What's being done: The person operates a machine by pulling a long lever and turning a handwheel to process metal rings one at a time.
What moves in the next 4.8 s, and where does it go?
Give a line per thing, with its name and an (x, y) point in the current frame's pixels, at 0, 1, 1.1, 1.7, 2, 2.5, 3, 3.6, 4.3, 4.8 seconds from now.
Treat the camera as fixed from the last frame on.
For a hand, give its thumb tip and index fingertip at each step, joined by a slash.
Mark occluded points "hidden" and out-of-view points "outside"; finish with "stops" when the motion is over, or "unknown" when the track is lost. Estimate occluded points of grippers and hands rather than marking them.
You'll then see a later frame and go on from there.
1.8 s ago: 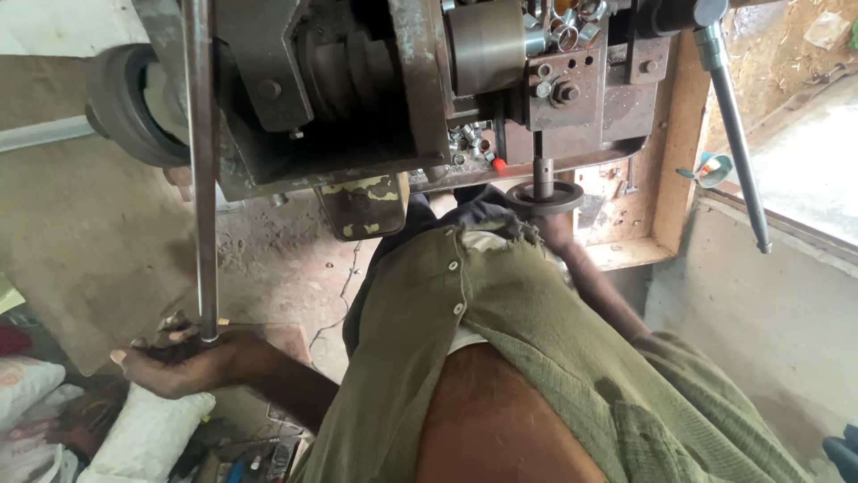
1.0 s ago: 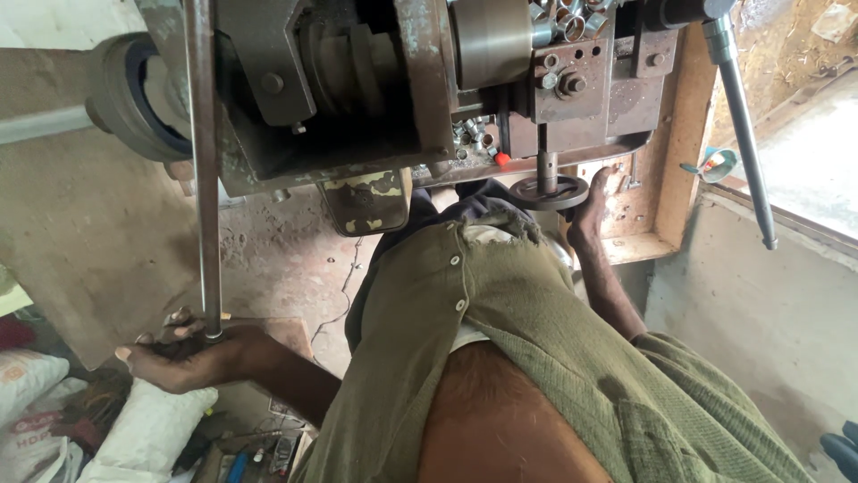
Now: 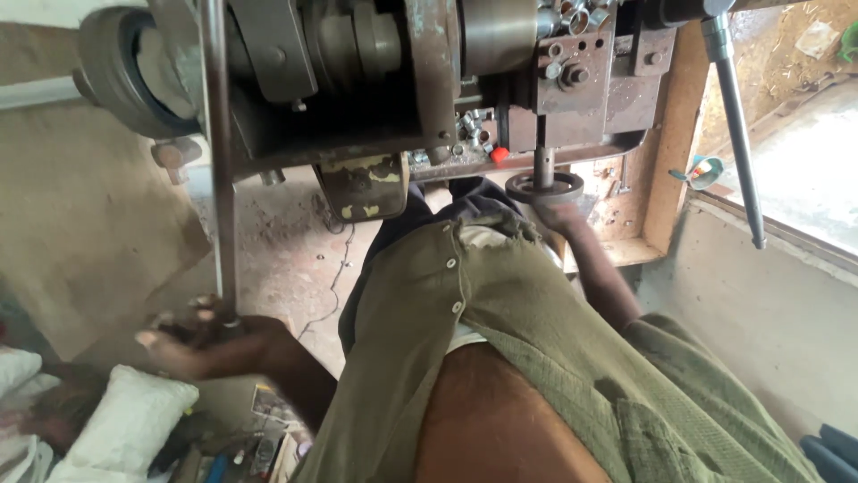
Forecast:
long steel lever: (221, 161) (197, 160) (198, 160) (209, 156) (201, 156) (201, 159) (194, 156) (202, 159) (203, 160) (212, 160)
left hand: (192, 314)/(150, 343) (161, 323)/(119, 339) (161, 324)/(120, 341) (176, 306)/(128, 337) (169, 318)/(122, 342) (179, 315)/(122, 337) (156, 315)/(105, 339) (162, 323)/(120, 339) (164, 319)/(117, 337) (164, 339)/(150, 334)
right hand: (525, 200)/(517, 193) (608, 172)/(565, 181) (610, 173)/(564, 181) (569, 192)/(543, 199) (547, 193)/(539, 192) (525, 192)/(514, 186) (521, 201)/(521, 188) (611, 170)/(563, 183) (538, 190)/(534, 186) (533, 193)/(519, 186)

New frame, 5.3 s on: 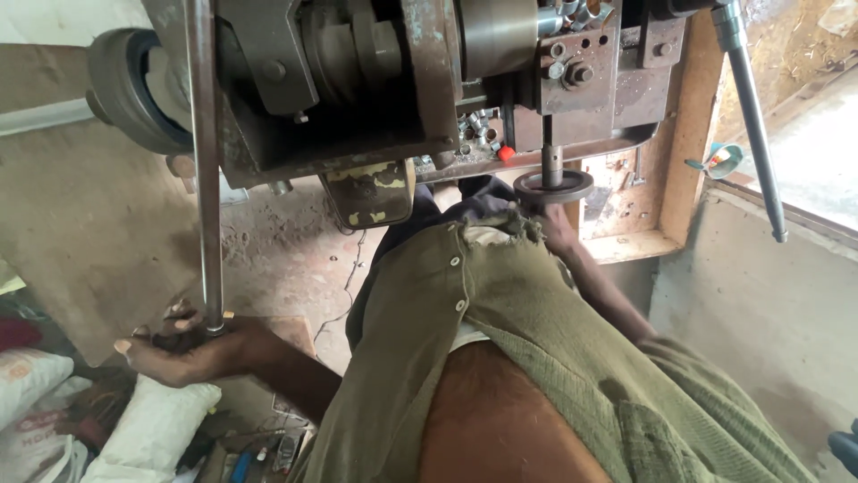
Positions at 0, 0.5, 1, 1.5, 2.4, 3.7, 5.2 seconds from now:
right hand: (543, 195)/(535, 189) (620, 166)/(570, 178) (607, 183)/(565, 187) (548, 218)/(538, 213) (541, 204)/(537, 200) (572, 202)/(558, 201) (624, 167)/(575, 177)

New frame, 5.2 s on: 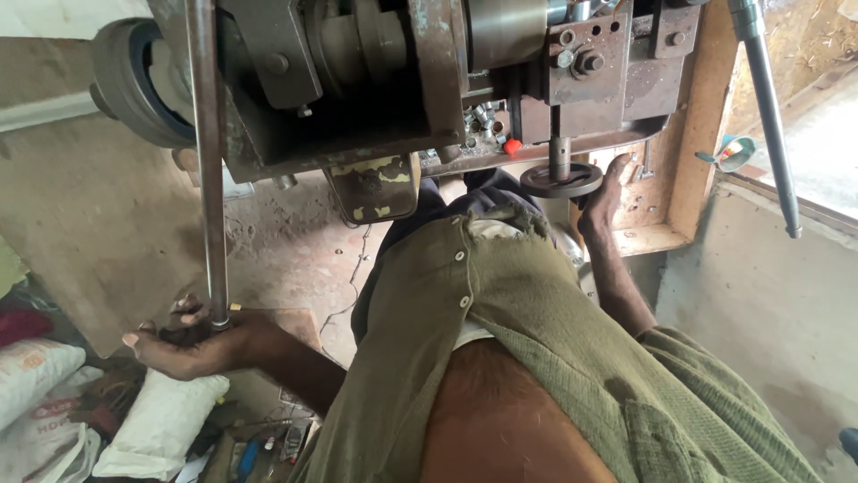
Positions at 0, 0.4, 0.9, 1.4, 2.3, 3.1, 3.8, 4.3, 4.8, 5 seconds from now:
left hand: (181, 322)/(142, 343) (179, 321)/(138, 343) (184, 323)/(142, 345) (175, 325)/(138, 355) (173, 328)/(133, 341) (175, 329)/(133, 343) (167, 327)/(124, 346) (172, 335)/(135, 338) stops
right hand: (629, 160)/(579, 171) (623, 160)/(572, 170) (580, 199)/(565, 194) (543, 195)/(535, 181) (628, 160)/(577, 165) (570, 184)/(560, 190) (542, 204)/(531, 194) (596, 179)/(572, 188) (629, 163)/(577, 169) (625, 162)/(572, 175)

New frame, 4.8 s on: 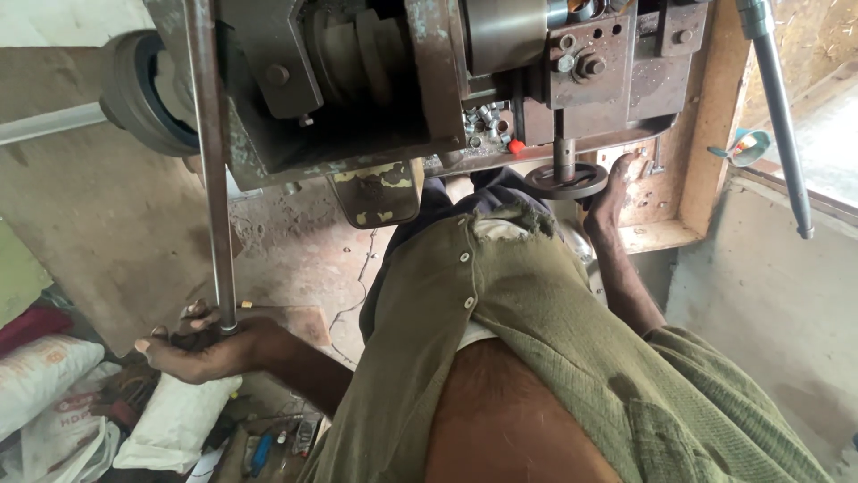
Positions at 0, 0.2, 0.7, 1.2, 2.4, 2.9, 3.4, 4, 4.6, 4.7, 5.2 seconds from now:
left hand: (186, 333)/(144, 344) (185, 334)/(145, 346) (189, 330)/(149, 347) (172, 349)/(172, 331) (186, 332)/(147, 348) (185, 326)/(145, 345) (211, 322)/(164, 350) (185, 322)/(142, 346) (187, 330)/(149, 348) (188, 331)/(150, 350) (185, 331)/(143, 346)
right hand: (635, 160)/(583, 167) (632, 159)/(579, 174) (575, 191)/(563, 187) (580, 204)/(563, 193) (631, 158)/(581, 166) (544, 187)/(536, 180) (551, 186)/(544, 190) (534, 199)/(538, 186) (637, 161)/(586, 166) (635, 159)/(583, 166) (531, 193)/(531, 179)

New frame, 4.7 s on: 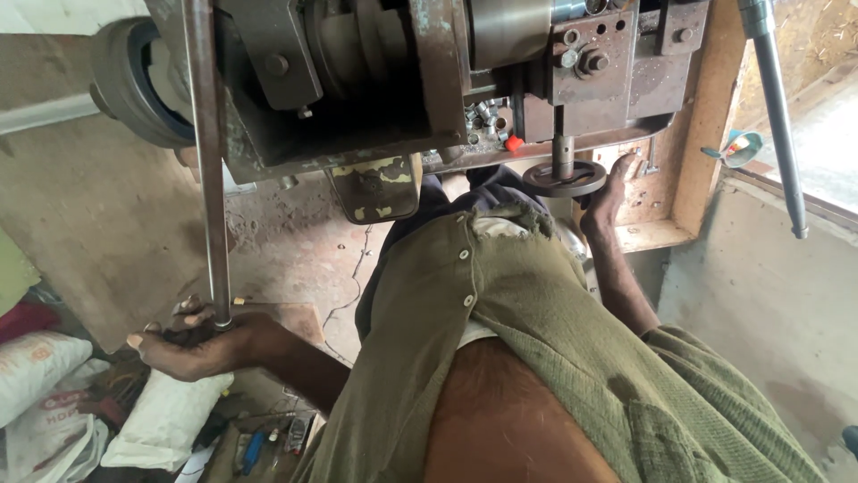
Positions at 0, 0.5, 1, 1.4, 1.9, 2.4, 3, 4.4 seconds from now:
long steel lever: (210, 162) (211, 162) (228, 168) (211, 167) stops
left hand: (183, 327)/(144, 346) (181, 327)/(138, 342) (198, 316)/(148, 337) (178, 323)/(134, 345) (169, 337)/(137, 341) (143, 359)/(153, 325) (166, 338)/(138, 335) (147, 358)/(144, 330)
right hand: (635, 160)/(582, 167) (531, 193)/(531, 179) (543, 185)/(541, 175) (568, 199)/(556, 198) (630, 170)/(581, 171) (636, 169)/(586, 169) (554, 184)/(544, 185) (632, 168)/(582, 170)

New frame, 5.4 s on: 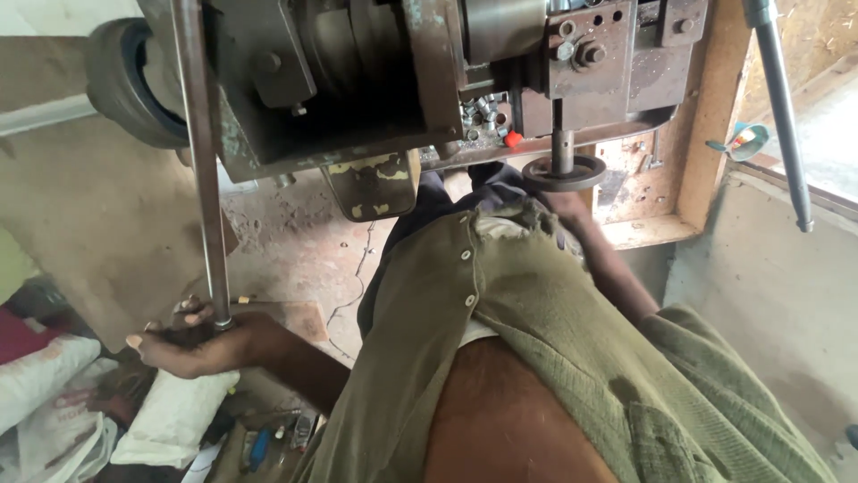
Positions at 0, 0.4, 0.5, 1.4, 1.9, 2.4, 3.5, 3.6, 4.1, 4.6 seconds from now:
long steel lever: (205, 162) (215, 161) (224, 162) (212, 159) (213, 162) (217, 168) (215, 163) (213, 160) (219, 158) (220, 157)
left hand: (185, 324)/(144, 345) (204, 322)/(159, 339) (189, 329)/(170, 322) (183, 318)/(142, 342) (186, 319)/(149, 342) (188, 314)/(147, 342) (195, 303)/(142, 343) (208, 302)/(147, 347) (190, 305)/(149, 336) (185, 310)/(145, 330)
right hand: (542, 183)/(534, 175) (541, 182)/(533, 188) (556, 175)/(542, 177) (628, 155)/(585, 162) (634, 153)/(583, 161) (574, 182)/(564, 178) (568, 184)/(553, 183) (609, 164)/(575, 169) (643, 148)/(587, 156) (558, 172)/(547, 164)

